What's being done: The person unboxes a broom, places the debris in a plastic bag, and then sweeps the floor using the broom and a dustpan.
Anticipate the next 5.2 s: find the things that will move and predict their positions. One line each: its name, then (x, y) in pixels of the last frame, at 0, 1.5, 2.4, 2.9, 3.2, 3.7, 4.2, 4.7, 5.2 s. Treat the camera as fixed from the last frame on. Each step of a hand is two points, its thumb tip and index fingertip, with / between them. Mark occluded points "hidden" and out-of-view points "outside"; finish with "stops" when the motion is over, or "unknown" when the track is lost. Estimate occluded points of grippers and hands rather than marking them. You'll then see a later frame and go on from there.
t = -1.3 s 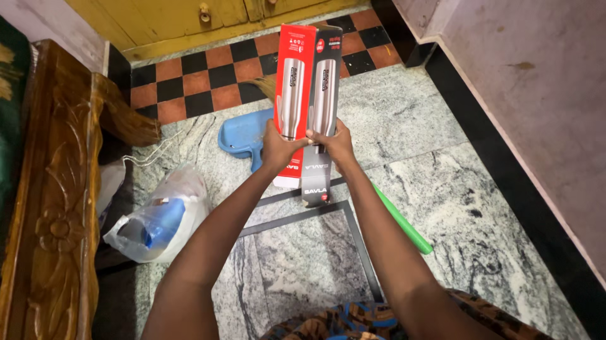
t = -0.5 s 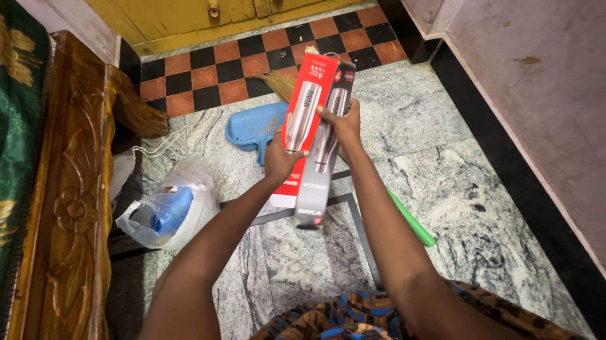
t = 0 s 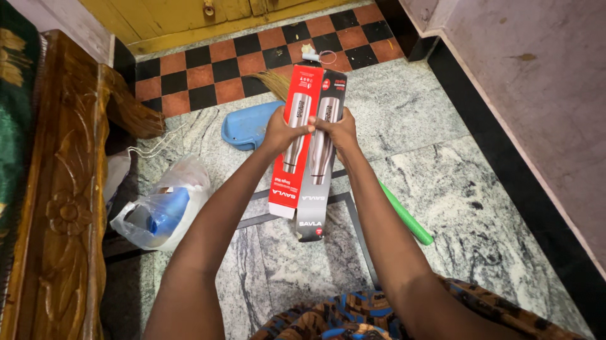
red and black cardboard bottle box: (309, 144) (308, 156) (309, 106) (308, 117) (311, 123) (315, 122) (314, 124) (318, 122) (325, 115)
left hand: (314, 128)/(298, 111) (314, 107)/(296, 98) (304, 114)/(305, 108) (311, 103)/(309, 100) (299, 109)/(304, 104) (311, 131)/(299, 101) (308, 123)/(305, 106) (311, 114)/(308, 102) (310, 132)/(313, 133)
right hand: (311, 118)/(323, 109) (324, 104)/(338, 105) (322, 117)/(327, 95) (339, 106)/(317, 98) (311, 123)/(317, 106) (314, 133)/(314, 119) (309, 125)/(315, 113) (314, 126)/(316, 112) (322, 117)/(327, 105)

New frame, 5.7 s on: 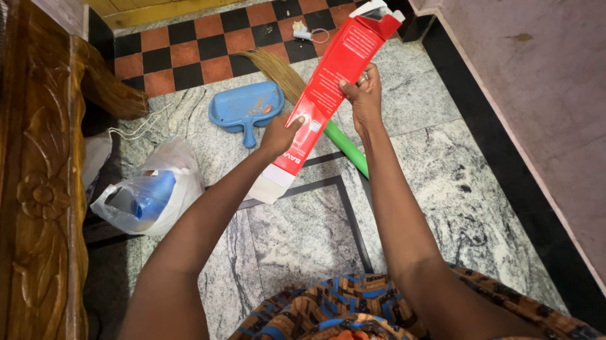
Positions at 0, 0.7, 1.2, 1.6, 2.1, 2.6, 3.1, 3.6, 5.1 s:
red and black cardboard bottle box: (319, 104) (311, 107) (292, 130) (297, 140) (294, 135) (275, 124) (262, 119) (269, 107) (194, 113)
left hand: (303, 118)/(299, 121) (298, 116)/(286, 130) (290, 109)/(285, 114) (263, 89)/(295, 103) (286, 114)/(282, 99) (263, 96)/(260, 90) (247, 88)/(240, 89) (278, 132)/(280, 130) (107, 163)/(121, 166)
right hand: (340, 81)/(354, 65) (329, 91)/(344, 66) (304, 110)/(311, 103) (299, 112)/(306, 110) (311, 101)/(301, 89) (273, 135)/(286, 114) (265, 122)/(267, 116) (271, 105)/(274, 104) (184, 144)/(198, 116)

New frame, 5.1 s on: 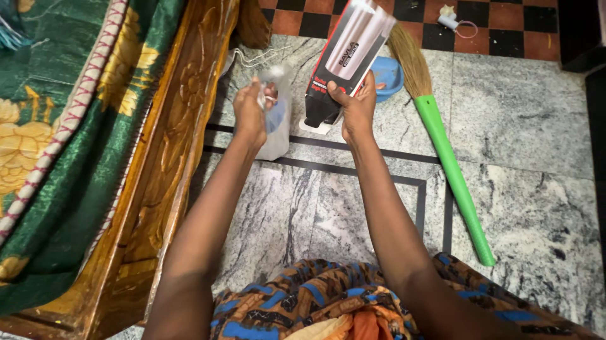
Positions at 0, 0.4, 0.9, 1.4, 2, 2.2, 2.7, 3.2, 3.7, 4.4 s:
red and black cardboard bottle box: (348, 59) (383, 40) (331, 85) (315, 123) (310, 120) (310, 124) (313, 126) (308, 121) (259, 77) hidden
white plastic bag with rubbish: (272, 118) (298, 111) (332, 149) (322, 140) (326, 143) (326, 141) (314, 137) (306, 133) (269, 103) (274, 113)
left hand: (251, 76)/(258, 84) (287, 76)/(284, 81) (291, 80)/(297, 86) (284, 69)/(280, 76) (305, 80)/(299, 83) (291, 80)/(288, 80) (278, 81)/(273, 78) (263, 61)/(265, 72) (234, 53)/(236, 49) (254, 70)/(243, 67)
right hand: (326, 84)/(348, 63) (359, 61)/(389, 39) (317, 111)/(337, 83) (336, 146)/(338, 128) (322, 156)/(330, 114) (321, 153)/(326, 125) (358, 147)/(367, 139) (352, 96)/(355, 93) (283, 87)/(260, 54) (297, 96)/(293, 92)

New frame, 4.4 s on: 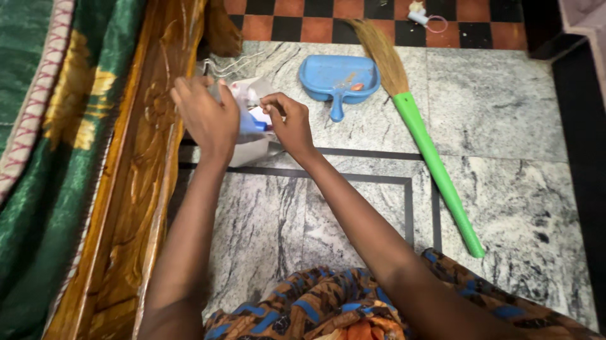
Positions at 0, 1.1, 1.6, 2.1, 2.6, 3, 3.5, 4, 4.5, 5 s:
blue plastic dustpan: (339, 79) (339, 79) (339, 79) (334, 85) (291, 55) (303, 55) (310, 32) (294, 54) (287, 45) (286, 48)
grass broom with green handle: (420, 134) (420, 134) (420, 134) (420, 132) (415, 166) (422, 202) (423, 163) (372, 164) (374, 138) (347, 130)
left hand: (221, 85)/(209, 82) (373, 101)/(374, 97) (337, 99)/(313, 96) (336, 109)/(333, 115) (297, 94)/(287, 100) (303, 95)/(291, 98) (305, 84)/(294, 83) (289, 95)/(279, 94) (291, 92)/(283, 98) (290, 91)/(278, 96)
right hand: (268, 107)/(264, 103) (446, 153)/(446, 146) (421, 165)/(443, 150) (430, 159)/(441, 140) (422, 183)/(438, 183) (431, 213)/(443, 214) (420, 173)/(438, 186) (375, 175)/(390, 185) (376, 152)/(391, 158) (348, 141)/(356, 153)

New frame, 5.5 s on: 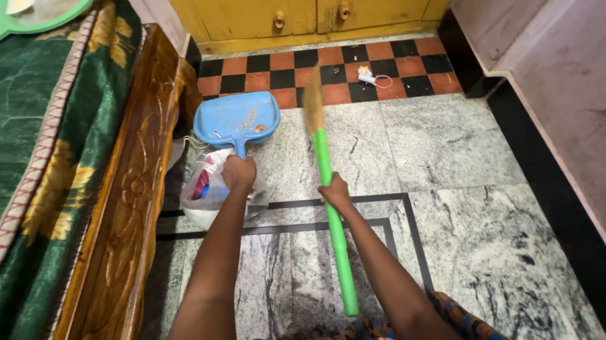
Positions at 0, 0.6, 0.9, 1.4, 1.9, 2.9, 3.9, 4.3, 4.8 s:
blue plastic dustpan: (238, 120) (250, 124) (253, 128) (252, 125) (259, 126) (262, 108) (230, 116) (249, 114) (243, 122)
grass broom with green handle: (326, 172) (308, 171) (333, 165) (294, 164) (304, 160) (274, 146) (290, 94) (323, 104) (276, 149)
left hand: (249, 156)/(241, 163) (254, 159)/(243, 164) (255, 162)/(243, 165) (256, 159)/(243, 164) (261, 158)/(250, 163) (269, 148)/(263, 156) (240, 153)/(229, 161) (256, 151)/(246, 161) (252, 154)/(242, 164)
right hand: (320, 187)/(329, 181) (309, 185)/(311, 178) (331, 177)/(334, 176) (311, 198)/(315, 182) (342, 223)/(350, 215) (289, 191)/(294, 177) (304, 134)/(304, 134) (315, 156)/(317, 151) (290, 193)/(293, 178)

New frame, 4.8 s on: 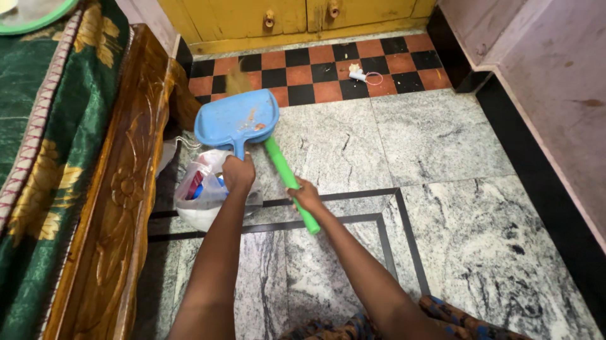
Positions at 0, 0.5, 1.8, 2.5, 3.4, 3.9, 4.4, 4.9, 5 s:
blue plastic dustpan: (238, 120) (246, 120) (271, 129) (348, 92) (372, 142) (356, 148) (351, 145) stops
grass broom with green handle: (271, 146) (316, 124) (324, 129) (456, 94) (459, 118) (478, 115) (485, 120) (472, 118) (462, 115)
left hand: (247, 153)/(237, 163) (252, 154)/(242, 163) (273, 159)/(265, 169) (341, 130)/(331, 135) (374, 186)/(367, 190) (366, 188)/(356, 191) (362, 181)/(353, 184) (352, 173)/(348, 177) (340, 178)/(344, 183)
right hand: (286, 191)/(289, 176) (309, 192)/(321, 177) (340, 186)/(342, 180) (454, 147)/(472, 122) (464, 167)/(477, 143) (474, 160)/(492, 137) (478, 161)/(497, 140) (469, 161)/(488, 138) (464, 161)/(480, 137)

